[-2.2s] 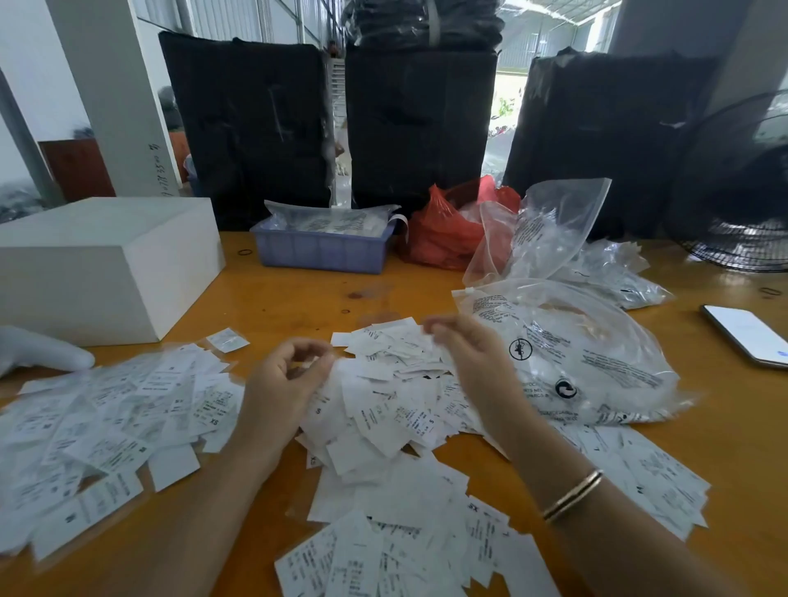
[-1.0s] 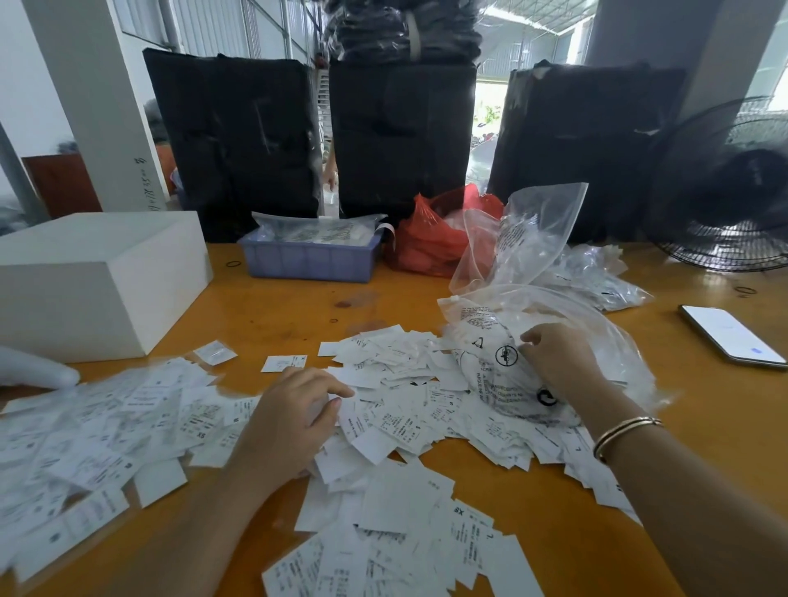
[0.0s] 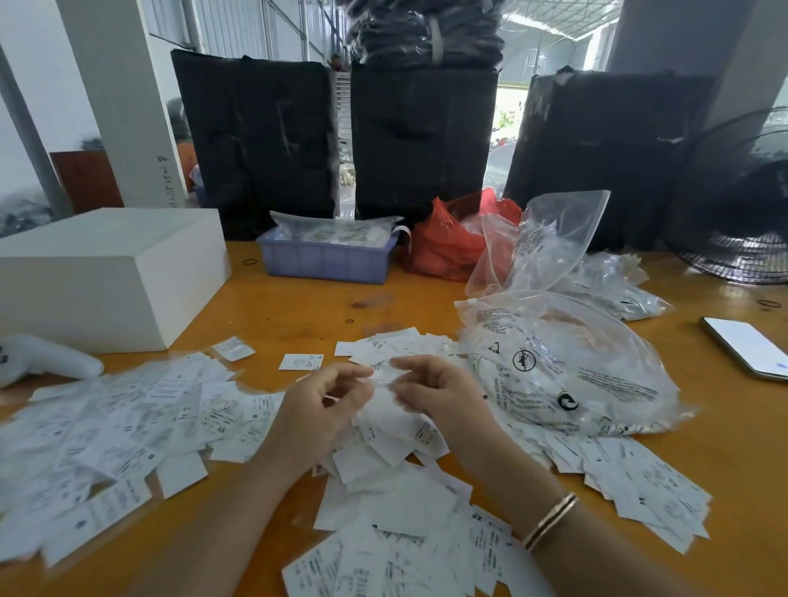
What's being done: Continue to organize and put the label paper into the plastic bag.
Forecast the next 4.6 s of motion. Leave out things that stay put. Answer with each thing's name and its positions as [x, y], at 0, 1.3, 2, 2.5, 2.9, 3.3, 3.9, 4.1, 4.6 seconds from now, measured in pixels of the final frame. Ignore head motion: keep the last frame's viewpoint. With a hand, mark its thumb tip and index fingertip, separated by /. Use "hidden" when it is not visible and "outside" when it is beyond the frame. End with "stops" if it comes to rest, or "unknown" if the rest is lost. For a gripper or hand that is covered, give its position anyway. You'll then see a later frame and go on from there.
white printed label marked S: hidden hidden hidden hidden [424, 394] [433, 379] [417, 369] [420, 370] [414, 382]
small clear plastic sleeve: [383, 375] [357, 375] [332, 373] [337, 373] [352, 378] [375, 400] [365, 396] stops
left hand: [375, 381]/[374, 373] [346, 366]/[350, 366] [328, 367]/[336, 357] [335, 363]/[338, 359] [352, 369]/[357, 365] [384, 393]/[391, 395] [375, 392]/[378, 387] [374, 389]/[376, 382] [376, 388]/[382, 385]
right hand: [396, 390]/[389, 366] [462, 348]/[446, 340] [591, 357]/[589, 318] [385, 438]/[395, 411] [416, 389]/[403, 383] [430, 386]/[426, 372] [409, 379]/[401, 361] [413, 378]/[423, 347] [410, 378]/[411, 394]

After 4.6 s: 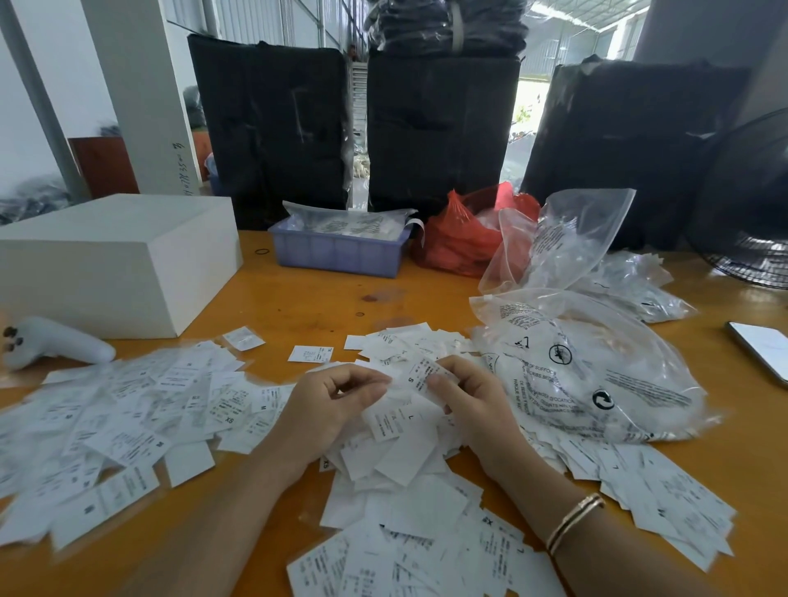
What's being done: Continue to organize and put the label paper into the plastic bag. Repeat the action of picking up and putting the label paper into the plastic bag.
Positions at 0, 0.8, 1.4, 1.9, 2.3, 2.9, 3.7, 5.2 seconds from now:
white printed label marked S: [426, 379] [413, 402] [419, 374] [405, 395] [399, 383] [411, 365] [408, 372] [416, 359]
small clear plastic sleeve: [378, 389] [381, 397] [371, 386] [376, 392] [367, 380] stops
left hand: [387, 383]/[393, 381] [393, 387]/[397, 390] [381, 377]/[382, 375] [388, 383]/[388, 385] [374, 364]/[376, 368] [376, 365]/[388, 370] [373, 365]/[380, 376] [378, 368]/[393, 376]
right hand: [422, 375]/[423, 392] [409, 399]/[397, 406] [428, 373]/[419, 386] [411, 389]/[400, 400] [407, 385]/[401, 379] [428, 365]/[422, 366] [418, 373]/[409, 373] [433, 361]/[429, 360]

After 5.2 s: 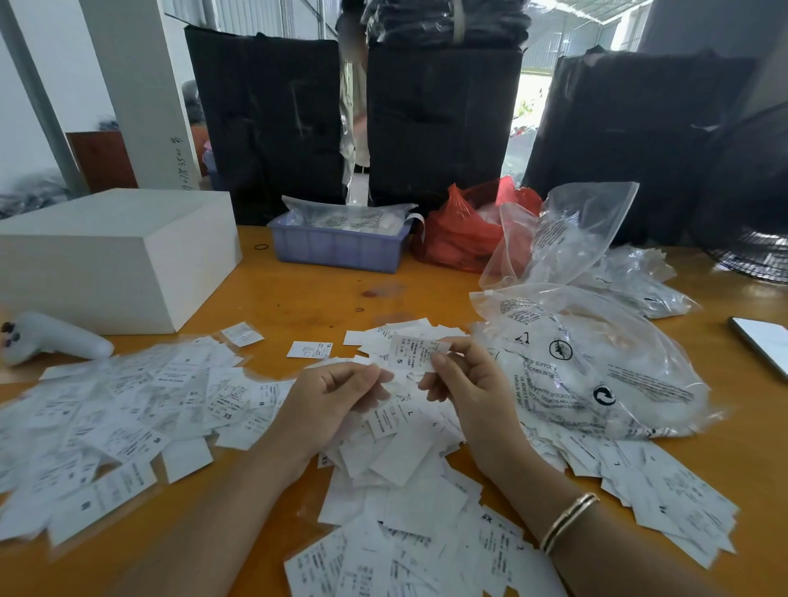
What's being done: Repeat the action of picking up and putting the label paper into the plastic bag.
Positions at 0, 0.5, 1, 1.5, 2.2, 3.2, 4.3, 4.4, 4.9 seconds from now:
white printed label marked S: [415, 354] [404, 367] [404, 383] [410, 383] [413, 374] [410, 381] [395, 391] [389, 392] [366, 410]
small clear plastic sleeve: [368, 377] [364, 374] [369, 383] [370, 384] [371, 380] [380, 385] [385, 393] [387, 392] [366, 408]
left hand: [376, 364]/[392, 372] [372, 360]/[381, 373] [384, 371]/[381, 377] [380, 371]/[378, 371] [382, 370]/[387, 371] [391, 383]/[389, 371] [395, 388]/[389, 363] [389, 384]/[385, 362] [383, 379]/[381, 363]
right hand: [433, 356]/[429, 356] [421, 366]/[415, 365] [411, 386]/[397, 382] [409, 376]/[407, 396] [415, 365]/[411, 385] [414, 374]/[414, 387] [394, 387]/[390, 381] [406, 378]/[402, 366] [392, 406]/[368, 402]

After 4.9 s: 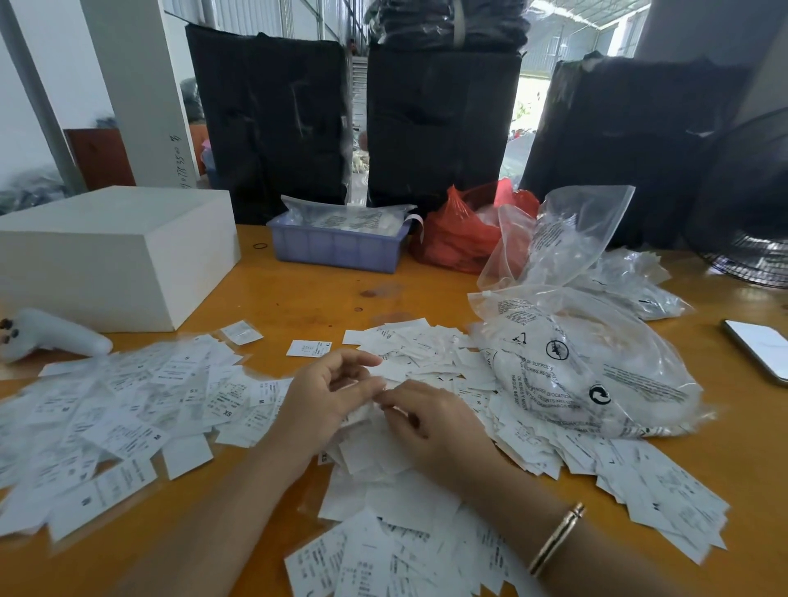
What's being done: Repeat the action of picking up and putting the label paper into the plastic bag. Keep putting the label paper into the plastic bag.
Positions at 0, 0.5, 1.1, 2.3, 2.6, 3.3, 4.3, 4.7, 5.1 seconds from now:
white printed label marked S: [367, 407] [382, 417] [308, 398] [273, 395] hidden hidden hidden hidden hidden
small clear plastic sleeve: [367, 405] [384, 411] [306, 398] [272, 395] hidden hidden hidden hidden hidden
white printed label marked L: hidden hidden hidden hidden hidden [370, 395] [366, 396] [421, 379] [417, 381]
small clear plastic sleeve: hidden hidden hidden [397, 369] [383, 387] [350, 360] [348, 360] [354, 365] [348, 357]
left hand: [383, 377]/[381, 361] [373, 374]/[374, 357] [295, 365]/[297, 343] [382, 373]/[385, 352] [395, 389]/[398, 381] [347, 356]/[356, 348] [351, 355]/[357, 352] [359, 359]/[359, 354] [344, 350]/[359, 347]
right hand: [391, 404]/[368, 400] [397, 387]/[406, 383] [581, 348]/[572, 350] [410, 359]/[407, 373] [387, 370]/[385, 393] [380, 412]/[373, 405] [377, 415]/[374, 419] [419, 367]/[416, 367] [403, 389]/[392, 400]

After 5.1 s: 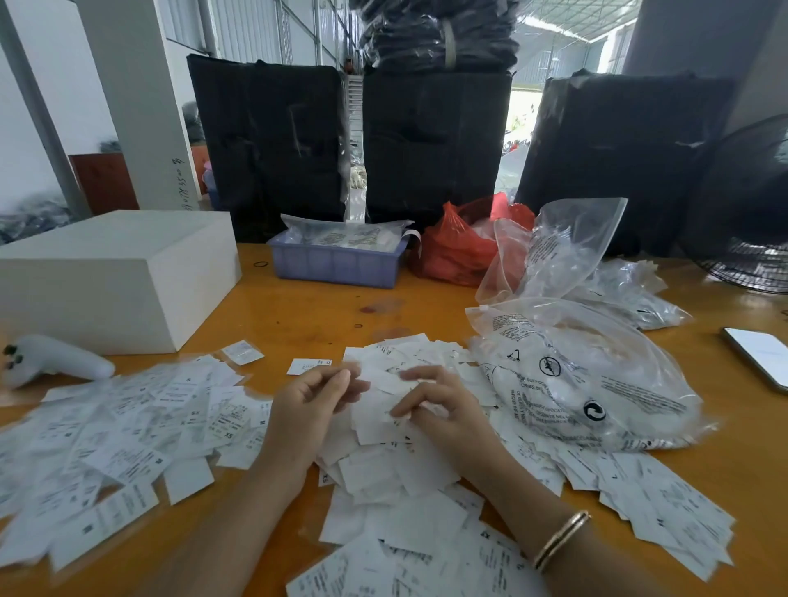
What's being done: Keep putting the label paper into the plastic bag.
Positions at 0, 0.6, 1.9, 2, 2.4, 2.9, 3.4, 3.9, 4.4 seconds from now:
white printed label marked L: [416, 399] [405, 388] [427, 364] [425, 377] [415, 373] [414, 376] [405, 383] [405, 382] [400, 390]
small clear plastic sleeve: [347, 375] [359, 387] [351, 380] [349, 379] [345, 378] stops
left hand: [343, 369]/[358, 366] [360, 382]/[368, 371] [367, 373]/[376, 387] [366, 367]/[376, 386] [362, 374]/[372, 376] [363, 371]/[369, 365] stops
right hand: [403, 407]/[391, 419] [406, 383]/[390, 375] [406, 383]/[411, 373] [400, 388]/[401, 382] [397, 377]/[402, 400] [401, 374]/[394, 382] [383, 384]/[388, 406] [385, 382]/[388, 400] [381, 394]/[380, 404]

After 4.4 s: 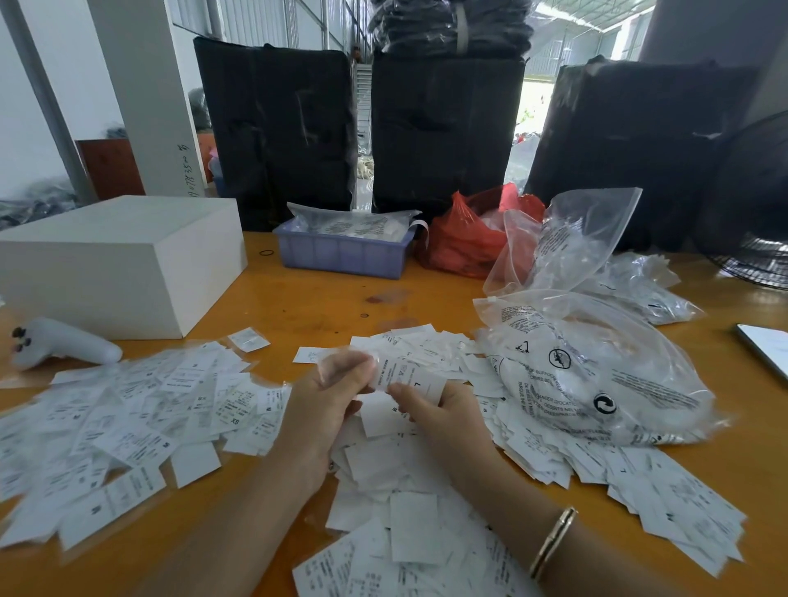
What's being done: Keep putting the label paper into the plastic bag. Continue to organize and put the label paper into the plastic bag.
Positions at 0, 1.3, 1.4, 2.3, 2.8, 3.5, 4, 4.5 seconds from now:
white printed label marked L: [408, 379] [376, 378] [387, 368] [372, 386] [328, 388] [264, 392] stops
small clear plastic sleeve: [347, 369] [369, 376] [380, 368] [372, 386] [328, 388] [264, 392] stops
small clear plastic sleeve: hidden hidden hidden hidden hidden [524, 307] [402, 385] [372, 383]
left hand: [369, 358]/[373, 352] [387, 363]/[386, 368] [382, 366]/[386, 355] [386, 376]/[380, 367] [273, 384]/[248, 345] [398, 390]/[407, 385] [386, 385]/[393, 384] [380, 377]/[372, 374]
right hand: [388, 382]/[387, 393] [401, 375]/[408, 392] [411, 369]/[414, 385] [408, 381]/[400, 372] [569, 306]/[554, 293] [540, 296]/[527, 300] [427, 368]/[408, 372] [432, 384]/[417, 381]

